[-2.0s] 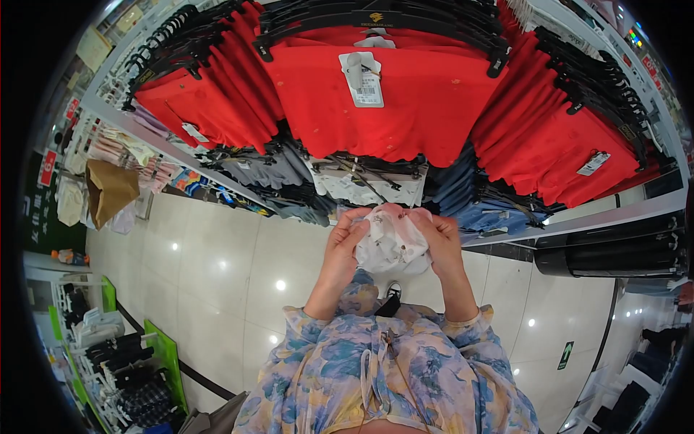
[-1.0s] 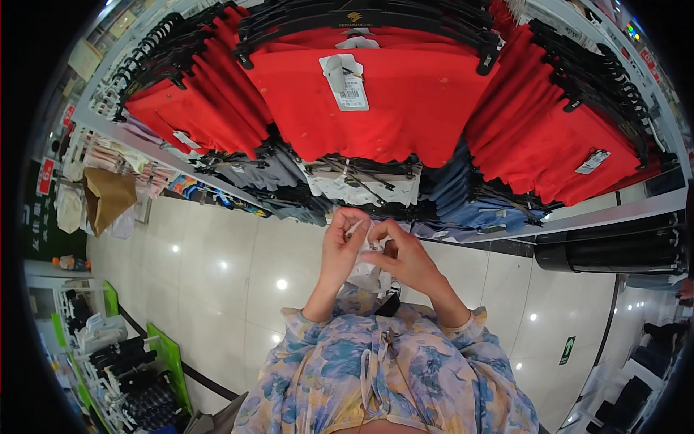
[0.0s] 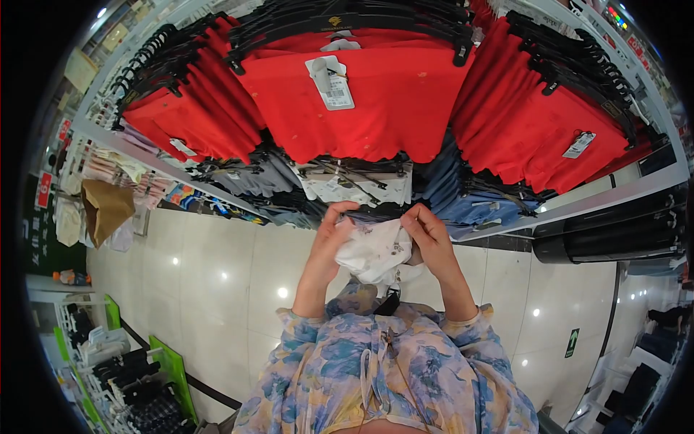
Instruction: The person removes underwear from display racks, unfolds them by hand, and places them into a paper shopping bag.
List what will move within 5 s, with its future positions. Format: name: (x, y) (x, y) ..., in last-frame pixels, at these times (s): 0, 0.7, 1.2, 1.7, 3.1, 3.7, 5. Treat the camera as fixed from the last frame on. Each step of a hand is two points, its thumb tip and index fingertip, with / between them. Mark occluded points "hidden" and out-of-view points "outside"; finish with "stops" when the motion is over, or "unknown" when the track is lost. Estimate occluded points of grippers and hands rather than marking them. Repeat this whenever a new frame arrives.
white patterned underwear: (375, 250) (370, 248) (373, 240) (399, 247) (386, 286) (344, 304) (186, 277)
left hand: (352, 224)/(355, 209) (339, 226)/(351, 213) (349, 229)/(359, 213) (386, 256)/(390, 233) (378, 285)/(383, 269) (327, 309)/(329, 300) (176, 281)/(179, 276)
right hand: (402, 220)/(404, 227) (393, 245)/(397, 239) (388, 245)/(388, 217) (408, 239)/(402, 221) (384, 305)/(380, 286) (338, 328)/(335, 291) (168, 280)/(170, 268)

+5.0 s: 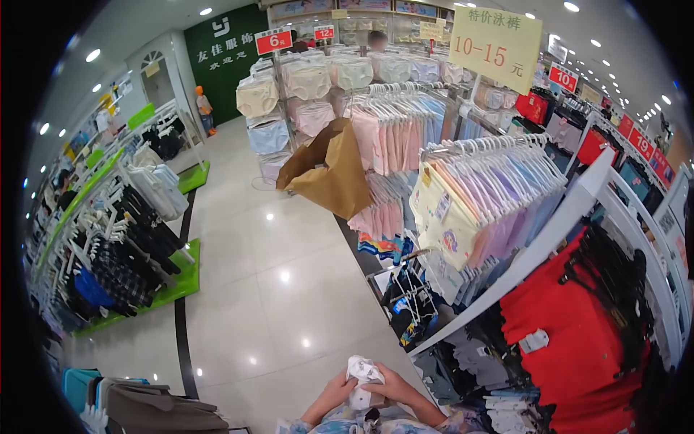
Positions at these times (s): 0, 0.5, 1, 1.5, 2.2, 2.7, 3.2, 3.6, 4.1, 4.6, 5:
white patterned underwear: (363, 381) (359, 307) (332, 146) (313, 158) (320, 161) (320, 161) (320, 161) (320, 161) hidden hidden hidden
left hand: (355, 379)/(356, 370) (343, 330)/(343, 326) (298, 270)/(302, 271) (318, 237)/(322, 239) (329, 226)/(329, 241) (315, 257)/(308, 269) (289, 359)/(281, 364) (261, 433)/(254, 427) outside outside outside
right hand: (363, 386)/(367, 368) (358, 298)/(362, 289) (327, 141)/(332, 138) (317, 163)/(320, 152) (303, 236)/(306, 240) (290, 247)/(294, 251) (269, 331)/(273, 336) (249, 407)/(253, 406) outside outside outside

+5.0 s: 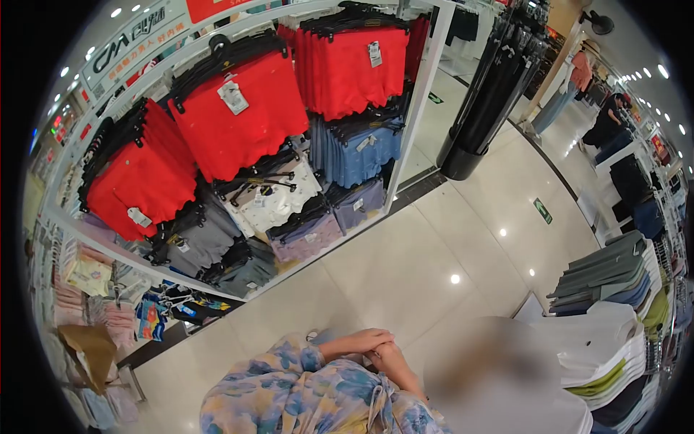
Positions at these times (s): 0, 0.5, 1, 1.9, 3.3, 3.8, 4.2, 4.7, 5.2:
left hand: (390, 337)/(390, 345) (400, 296)/(401, 301) (372, 212)/(375, 214) (352, 143)/(338, 140) (383, 166)/(380, 162) (332, 57)/(318, 50) (340, 52)/(331, 52) (347, 56)/(345, 55) (350, 57)/(348, 56)
right hand: (365, 352)/(364, 347) (383, 319)/(381, 314) (374, 243)/(371, 237) (388, 126)/(388, 111) (366, 158)/(364, 160) (372, 144)/(367, 143) (376, 122)/(372, 120) (355, 38)/(355, 24) (353, 42)/(358, 38)

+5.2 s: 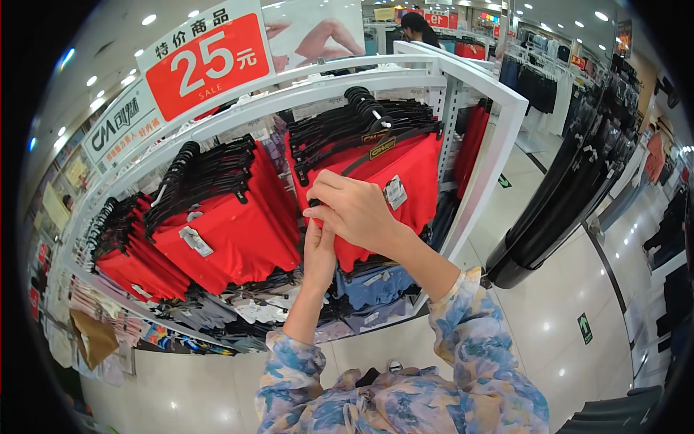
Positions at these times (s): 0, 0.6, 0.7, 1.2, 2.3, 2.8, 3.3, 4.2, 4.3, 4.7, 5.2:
red boxer briefs: (382, 206) (396, 207) (393, 210) (408, 227) (383, 244) (362, 256) (357, 269) (367, 273) (369, 274) (368, 273) (376, 265)
black clip hanger: (374, 152) (368, 153) (368, 153) (357, 146) (370, 144) stops
left hand: (326, 216)/(333, 204) (374, 197)/(374, 186) (385, 190)/(384, 182) (423, 200)/(418, 191) (366, 245)/(362, 226) (353, 249)/(351, 242) (355, 262)/(354, 256) (364, 261)/(368, 260) (360, 260)/(365, 263) (355, 258)/(364, 267) (337, 252)/(351, 240)
right hand: (311, 213)/(322, 202) (313, 214)/(309, 181) (338, 204)/(335, 166) (424, 184)/(422, 183) (402, 206)/(391, 201) (363, 259)/(355, 232) (363, 271)/(354, 237) (375, 270)/(366, 240) (374, 270)/(366, 240) (373, 265)/(365, 239) (399, 231)/(393, 238)

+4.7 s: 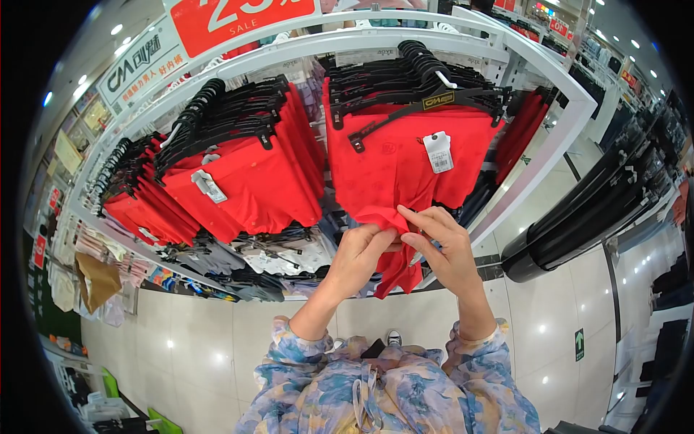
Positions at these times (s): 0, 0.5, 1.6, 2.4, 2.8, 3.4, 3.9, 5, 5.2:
red boxer briefs: (395, 245) (404, 238) (411, 246) (375, 246) (402, 255) (397, 266) (406, 264) (383, 270) (378, 261)
left hand: (388, 229)/(395, 239) (368, 218)/(385, 207) (412, 270)/(411, 263) (396, 257)/(387, 257) (375, 249)/(370, 251) (364, 243)/(368, 245) (400, 276)/(403, 264) (353, 251)/(372, 243) (362, 254)/(380, 236)
right hand: (407, 241)/(404, 211) (441, 208)/(433, 213) (442, 211)/(428, 206) (402, 256)/(396, 226) (427, 238)/(417, 232) (448, 238)/(431, 232) (445, 235)/(430, 230) (402, 273)/(403, 259) (387, 281)/(390, 247)

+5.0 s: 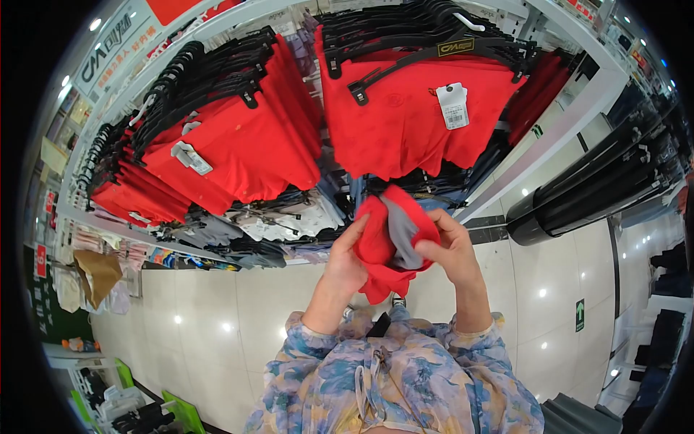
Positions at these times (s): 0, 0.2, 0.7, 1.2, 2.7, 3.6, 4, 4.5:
red boxer briefs: (393, 241) (387, 230) (411, 234) (377, 236) (303, 364) (280, 430) outside (209, 419)
left hand: (357, 219)/(379, 209) (368, 224)/(388, 202) (401, 263)/(395, 221) (342, 222)/(350, 217) (298, 358)/(286, 348) (270, 431)/(267, 426) outside (203, 418)/(203, 416)
right hand: (415, 245)/(415, 228) (397, 253)/(400, 213) (434, 214)/(423, 192) (412, 221)/(405, 224) (297, 361)/(292, 353) (279, 433)/(269, 421) outside (205, 424)/(206, 413)

